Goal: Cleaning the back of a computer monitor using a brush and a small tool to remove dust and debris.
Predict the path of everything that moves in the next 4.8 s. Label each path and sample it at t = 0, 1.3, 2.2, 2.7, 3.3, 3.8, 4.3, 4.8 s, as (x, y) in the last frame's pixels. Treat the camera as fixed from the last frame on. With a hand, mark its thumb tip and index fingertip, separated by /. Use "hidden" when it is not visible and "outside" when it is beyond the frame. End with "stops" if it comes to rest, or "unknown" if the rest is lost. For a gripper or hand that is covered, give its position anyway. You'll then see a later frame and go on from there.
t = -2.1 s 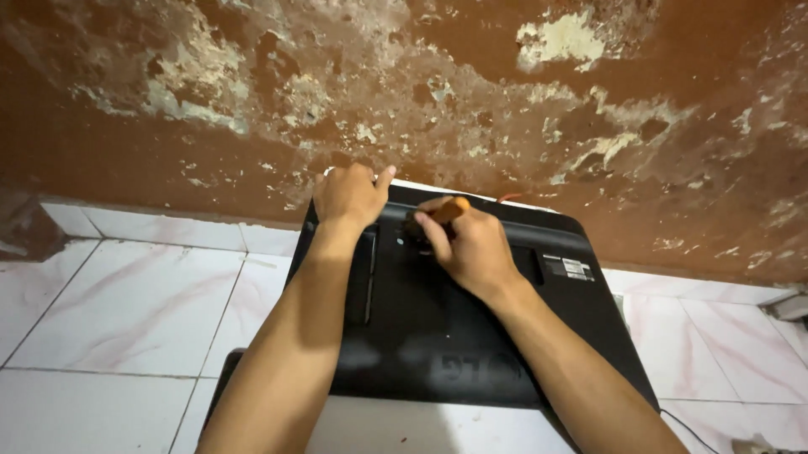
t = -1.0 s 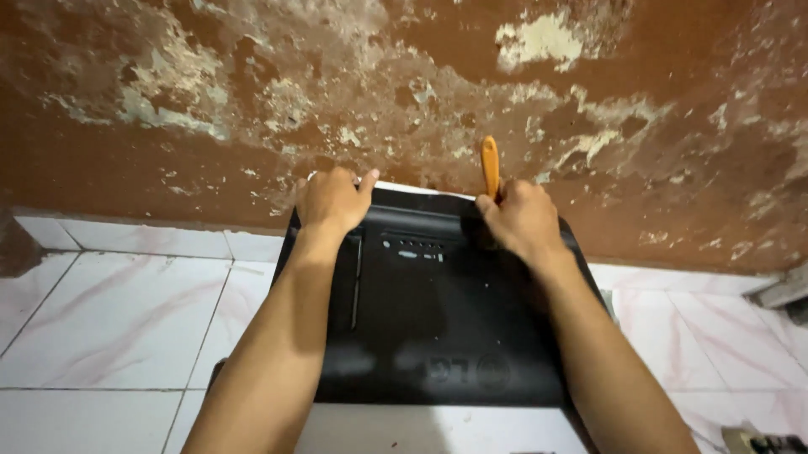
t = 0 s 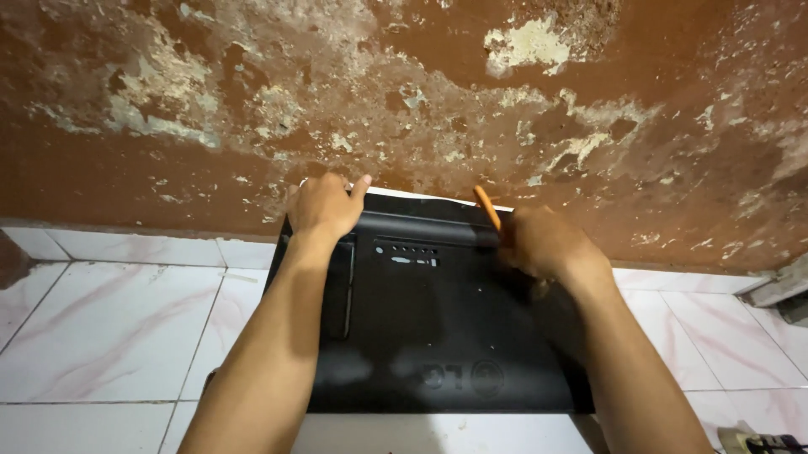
orange-handled paintbrush: (496, 221) (377, 243) (411, 231) (416, 237) (417, 244) (439, 229) (428, 239) (411, 244)
right hand: (504, 261)/(508, 247) (382, 255)/(370, 246) (385, 243)/(376, 230) (394, 242)/(381, 233) (385, 249)/(376, 234) (412, 218)/(403, 210) (399, 236)/(390, 227) (388, 249)/(377, 239)

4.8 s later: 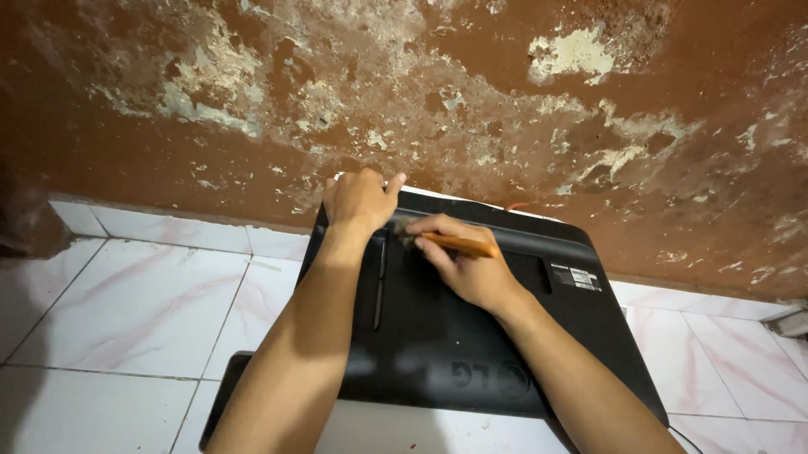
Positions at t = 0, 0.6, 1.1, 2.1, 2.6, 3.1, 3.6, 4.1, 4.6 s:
orange-handled paintbrush: (446, 240) (465, 228) (464, 240) (465, 214) (461, 250) (453, 257) (460, 246) (454, 251) (455, 257)
right hand: (422, 242)/(412, 232) (445, 223)/(438, 208) (438, 238)/(442, 225) (432, 234)/(432, 217) (433, 252)/(426, 237) (427, 263)/(418, 247) (431, 244)/(423, 226) stops

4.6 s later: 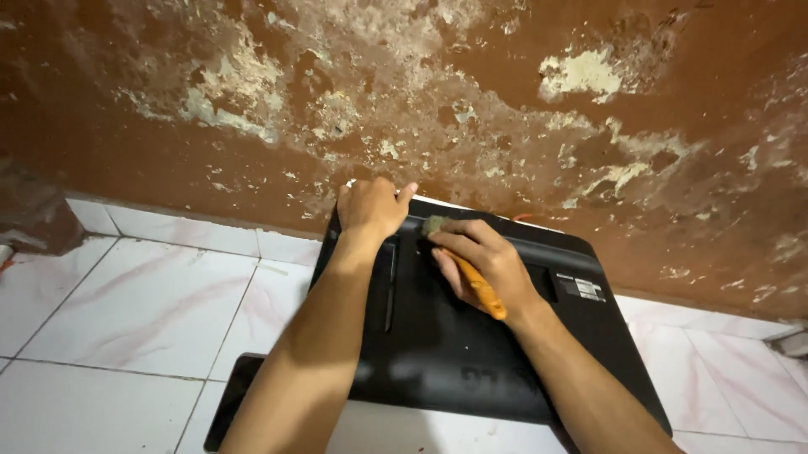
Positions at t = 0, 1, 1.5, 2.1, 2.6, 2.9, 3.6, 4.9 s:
orange-handled paintbrush: (463, 266) (473, 248) (460, 248) (474, 234) (433, 246) (374, 227) (377, 257) (378, 247)
left hand: (412, 188)/(393, 203) (415, 183)/(395, 196) (408, 181)/(392, 199) (340, 135)/(375, 162) (308, 133)/(361, 159) (308, 133)/(365, 159) (311, 131)/(372, 161) (321, 131)/(372, 163)
right hand: (436, 254)/(429, 238) (441, 243)/(441, 236) (432, 263)/(430, 248) (448, 240)/(444, 220) (411, 252)/(403, 241) (358, 243)/(356, 233) (356, 276)/(342, 262) (354, 262)/(346, 257)

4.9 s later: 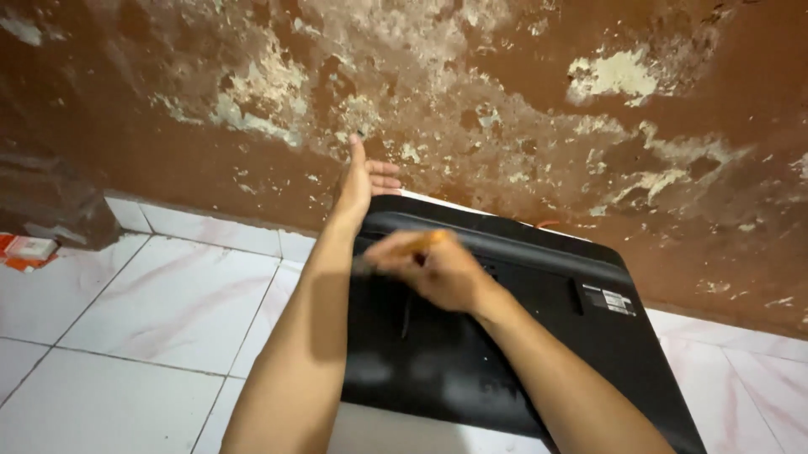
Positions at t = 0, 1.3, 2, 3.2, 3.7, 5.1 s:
orange-handled paintbrush: (401, 252) (436, 218) (404, 232) (465, 212) (453, 225) (475, 228)
left hand: (348, 137)/(396, 170) (402, 163)/(419, 193) (401, 159)/(418, 190) (416, 179)/(416, 197) (419, 180)/(415, 198) (418, 189)/(413, 199)
right hand: (377, 267)/(369, 261) (423, 226)/(413, 216) (399, 251)/(405, 247) (446, 223)/(455, 222) (425, 238)/(452, 246) (448, 243)/(455, 249)

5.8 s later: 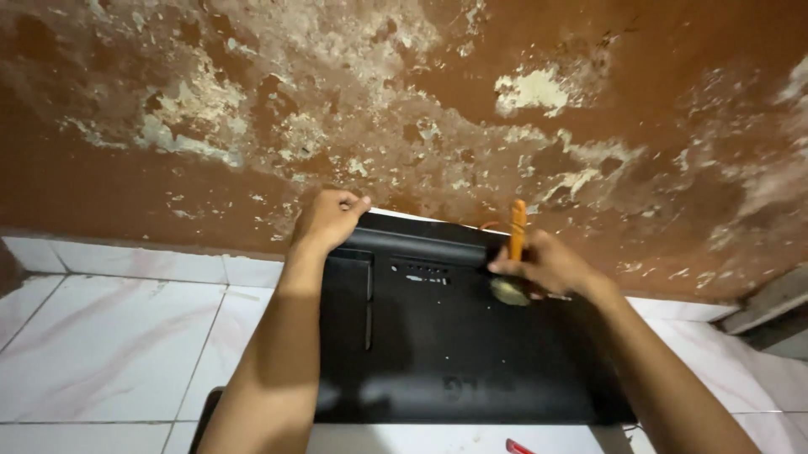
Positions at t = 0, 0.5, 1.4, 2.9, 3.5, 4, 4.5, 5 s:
orange-handled paintbrush: (515, 252) (520, 259) (554, 250) (460, 253) (521, 236) (567, 236) (544, 230) (380, 199)
left hand: (367, 202)/(361, 210) (367, 204)/(364, 213) (369, 202)/(365, 212) (373, 206)/(369, 214) (371, 207)/(365, 214) (378, 218)/(363, 219) (358, 192)/(356, 214) (353, 179)/(356, 213)
right hand: (496, 272)/(502, 271) (502, 268)/(494, 267) (526, 262)/(529, 250) (446, 284)/(447, 272) (507, 253)/(508, 245) (550, 238)/(551, 234) (521, 231)/(533, 244) (348, 207)/(369, 213)

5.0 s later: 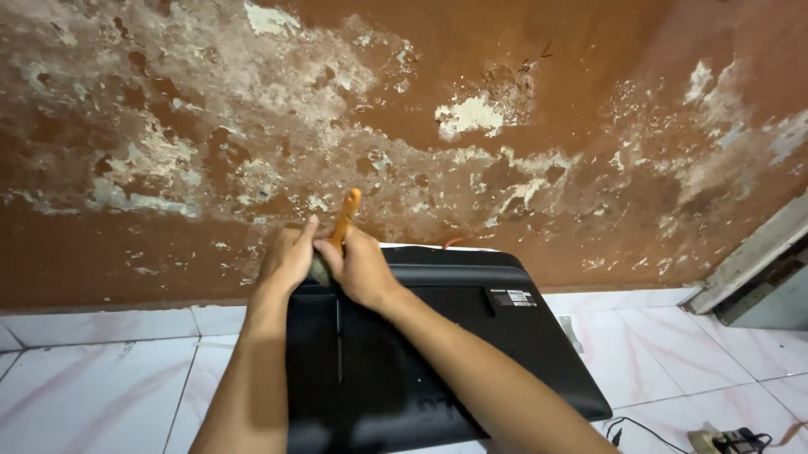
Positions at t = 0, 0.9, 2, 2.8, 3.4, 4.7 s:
orange-handled paintbrush: (338, 235) (308, 202) (527, 247) (514, 254) (496, 258) (483, 264)
left hand: (312, 218)/(320, 250) (289, 203)/(307, 228) (343, 249)/(332, 251) (354, 261)/(340, 255) (364, 279)/(346, 256) (364, 279)/(347, 257)
right hand: (308, 246)/(330, 249) (295, 227)/(294, 222) (512, 246)/(510, 263) (496, 255)/(496, 268) (475, 265)/(476, 266) (469, 281)/(473, 286)

